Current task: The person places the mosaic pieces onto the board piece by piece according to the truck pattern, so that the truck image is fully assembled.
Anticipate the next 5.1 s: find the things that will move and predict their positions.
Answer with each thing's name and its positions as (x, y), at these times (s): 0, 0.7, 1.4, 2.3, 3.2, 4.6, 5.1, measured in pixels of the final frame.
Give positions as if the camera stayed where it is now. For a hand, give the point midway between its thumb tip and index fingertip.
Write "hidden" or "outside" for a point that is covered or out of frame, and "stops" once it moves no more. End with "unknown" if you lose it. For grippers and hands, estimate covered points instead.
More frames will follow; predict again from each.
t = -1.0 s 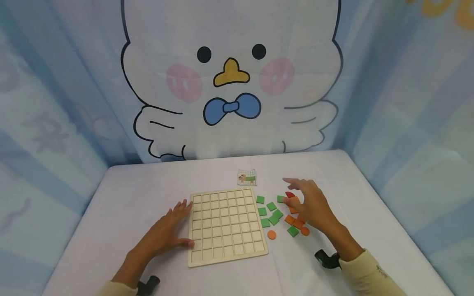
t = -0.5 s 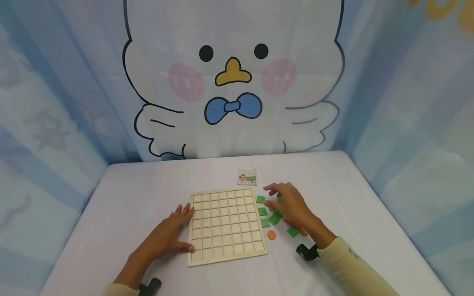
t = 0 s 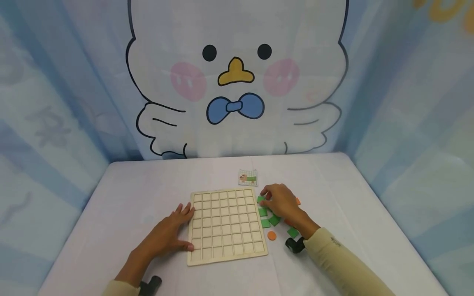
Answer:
green square tile: (261, 200) (260, 201) (255, 224) stops
green square tile: (282, 200) (282, 200) (282, 200) (282, 200) (281, 200) (266, 204) (254, 214)
right hand: (261, 199) (262, 200) (257, 222) (256, 222) (280, 200) (269, 202) (256, 212)

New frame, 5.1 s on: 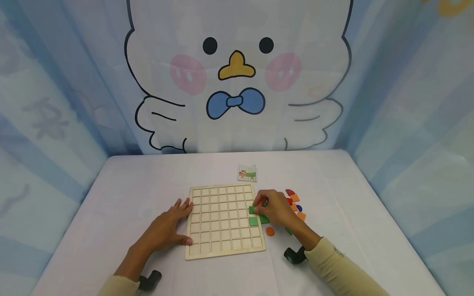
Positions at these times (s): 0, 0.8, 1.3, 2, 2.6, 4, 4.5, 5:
green square tile: hidden hidden (269, 203) (269, 203) (258, 208) (244, 222) stops
right hand: (255, 207) (254, 207) (269, 201) (271, 201) (261, 206) (252, 211) (263, 205) (263, 206)

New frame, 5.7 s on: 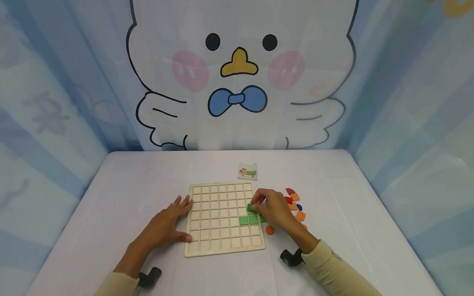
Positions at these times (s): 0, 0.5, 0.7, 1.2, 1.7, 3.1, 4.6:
green square tile: (264, 219) (264, 219) (264, 219) (264, 219) (264, 219) (255, 210) (234, 222)
right hand: (252, 205) (244, 207) (244, 208) (244, 208) (260, 204) (258, 207) (236, 220)

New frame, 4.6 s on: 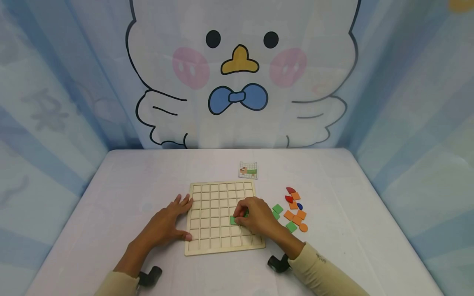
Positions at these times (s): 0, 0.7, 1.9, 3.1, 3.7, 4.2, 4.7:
green square tile: (276, 215) hidden (267, 214) (225, 215) (225, 221) stops
right hand: (236, 219) (259, 210) (268, 212) (226, 213) (225, 219) (237, 210) (265, 203)

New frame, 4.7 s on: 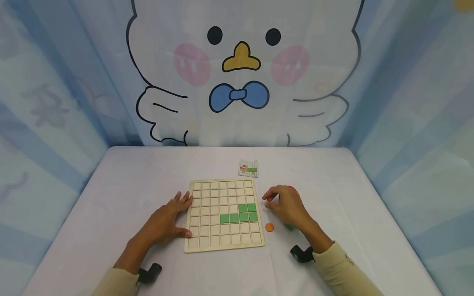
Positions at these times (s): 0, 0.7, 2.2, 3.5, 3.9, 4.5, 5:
green square tile: (278, 207) (278, 206) (247, 206) (233, 208) stops
right hand: (265, 202) (278, 204) (250, 203) (235, 207) (236, 207) (242, 207) (246, 207)

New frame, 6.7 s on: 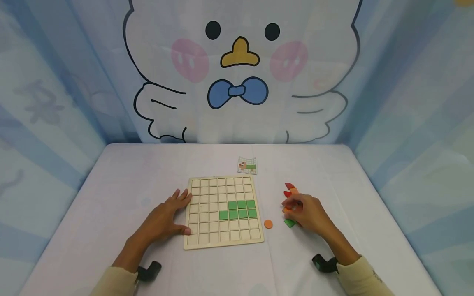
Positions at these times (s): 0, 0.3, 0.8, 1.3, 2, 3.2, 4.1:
green square tile: (290, 222) (289, 222) (285, 221) (277, 214) (252, 207) (223, 206) (223, 206)
right hand: (285, 208) (290, 216) (286, 219) (281, 213) (255, 205) (226, 203) (249, 202)

